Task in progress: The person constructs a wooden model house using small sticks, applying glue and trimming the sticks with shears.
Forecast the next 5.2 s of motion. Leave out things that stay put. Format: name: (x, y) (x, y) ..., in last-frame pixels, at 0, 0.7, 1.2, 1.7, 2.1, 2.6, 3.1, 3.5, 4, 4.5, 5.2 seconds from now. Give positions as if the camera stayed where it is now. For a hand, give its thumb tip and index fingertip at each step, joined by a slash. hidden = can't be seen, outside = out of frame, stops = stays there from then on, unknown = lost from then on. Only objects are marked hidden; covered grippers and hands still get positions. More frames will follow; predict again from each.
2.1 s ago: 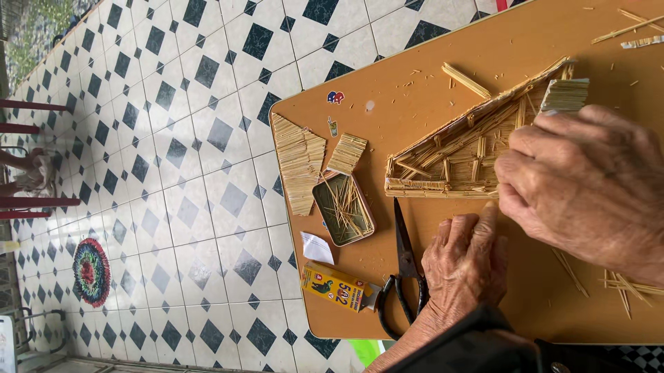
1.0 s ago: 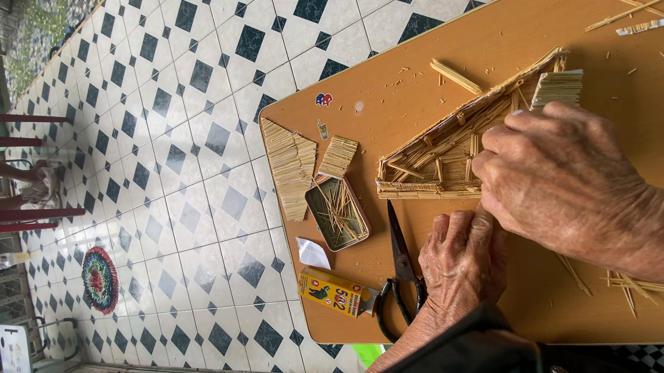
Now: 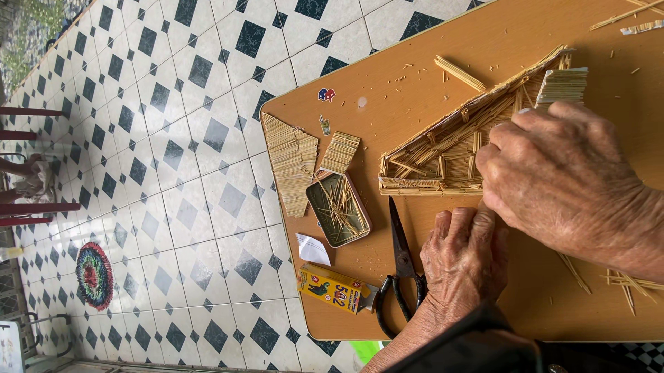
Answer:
left hand: (499, 225)/(491, 210) (489, 223)/(486, 213) (485, 226)/(483, 216) (480, 227)/(480, 224) (483, 228)/(484, 208) (481, 227)/(482, 206) (482, 227)/(482, 226) (484, 226)/(481, 222) (483, 222)/(462, 183) (484, 211)/(491, 182) (483, 204)/(491, 192)
right hand: (496, 166)/(513, 178) (489, 181)/(506, 188) (492, 179)/(505, 187) (491, 179)/(506, 185) (493, 176)/(509, 184) (494, 174)/(510, 183) (493, 178)/(509, 179) (493, 175)/(505, 183) (492, 179)/(503, 184) (491, 176)/(512, 182) (496, 174)/(517, 187)

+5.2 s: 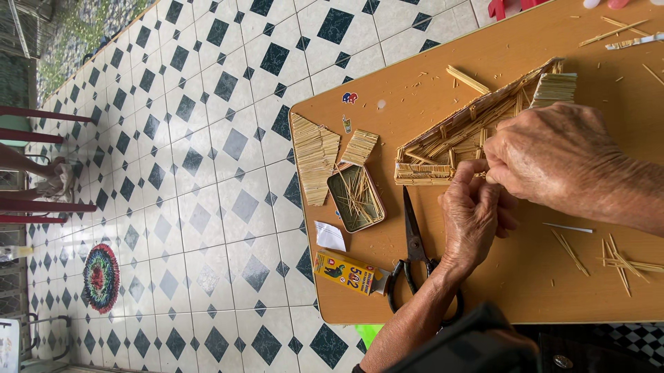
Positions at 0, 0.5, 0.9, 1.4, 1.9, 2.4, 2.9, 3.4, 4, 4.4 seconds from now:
thin wooden stick: (480, 174) (483, 174) (484, 174) (498, 175) (512, 174) (496, 188) (493, 178) (490, 168) (484, 168) (484, 167)
left hand: (490, 185)/(497, 175) (488, 184)/(493, 173) (489, 182)/(495, 173) (507, 194)/(488, 152) (493, 200)/(476, 186) (508, 195)/(504, 200) (502, 183)/(501, 182) (474, 202)/(480, 197) (472, 201)/(478, 196) (470, 201)/(474, 196)
right hand: (501, 158)/(519, 169) (515, 160)/(520, 174) (511, 163)/(519, 173) (524, 145)/(532, 160) (549, 152)/(551, 160) (531, 202)/(530, 215) (504, 167)/(524, 178) (505, 143)/(510, 158) stops

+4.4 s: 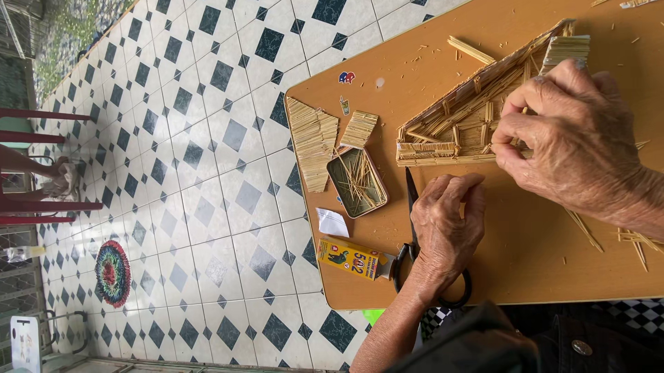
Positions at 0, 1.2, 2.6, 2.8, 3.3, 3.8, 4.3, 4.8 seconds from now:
left hand: (475, 184)/(479, 179) (475, 179)/(479, 177) (492, 173)/(481, 141) (495, 172)/(486, 135) (501, 166)/(502, 145) (496, 167)/(503, 144) (500, 159)/(505, 147) (502, 155)/(505, 152)
right hand: (508, 123)/(517, 140) (510, 126)/(520, 143) (505, 132)/(512, 143) (508, 133)/(512, 142) (505, 132)/(511, 145) (506, 136)/(510, 142) (507, 134)/(513, 146) (503, 143)/(510, 141)

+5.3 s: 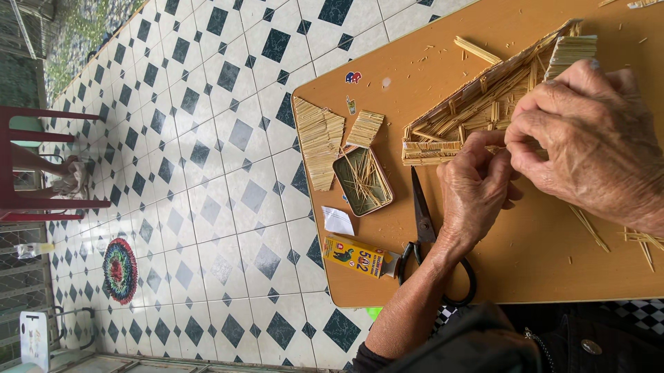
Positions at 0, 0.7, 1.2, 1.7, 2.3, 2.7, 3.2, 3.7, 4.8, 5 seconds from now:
black-handled shears: (425, 232) (425, 232) (438, 231) (474, 239) (492, 247) (496, 247) (534, 250) (522, 247) (588, 237) (566, 206)
thin wooden stick: (498, 148) (506, 149) (510, 146) (510, 144) (514, 145) (513, 146) (513, 145) stops
right hand: (516, 127)/(526, 139) (521, 222)/(540, 222) (470, 283)/(468, 267) (535, 255)/(526, 256) (498, 276)/(503, 246) (461, 305)/(455, 281) (534, 277)/(554, 235) (541, 284)/(558, 245) (599, 295)/(603, 232) (564, 270)/(580, 205)

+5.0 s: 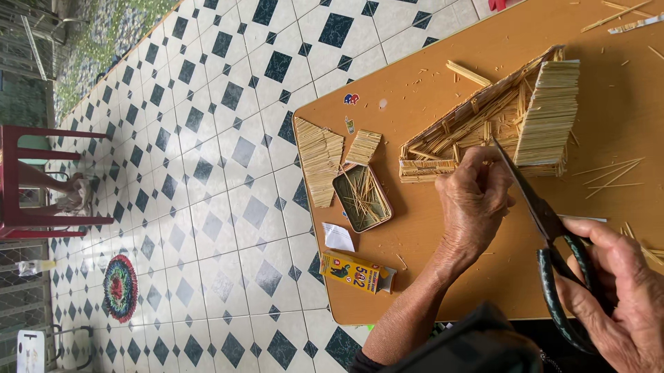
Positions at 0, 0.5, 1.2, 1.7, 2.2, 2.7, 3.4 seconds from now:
black-handled shears: (549, 223) (532, 220) (531, 220) (530, 209) (526, 203) (528, 207) (537, 210)
right hand: (553, 284)/(567, 220) (549, 269)/(547, 220) (545, 274)/(542, 220) (537, 272)/(553, 213) (528, 259)/(548, 208) (527, 265)/(554, 213) (529, 270)/(559, 219)

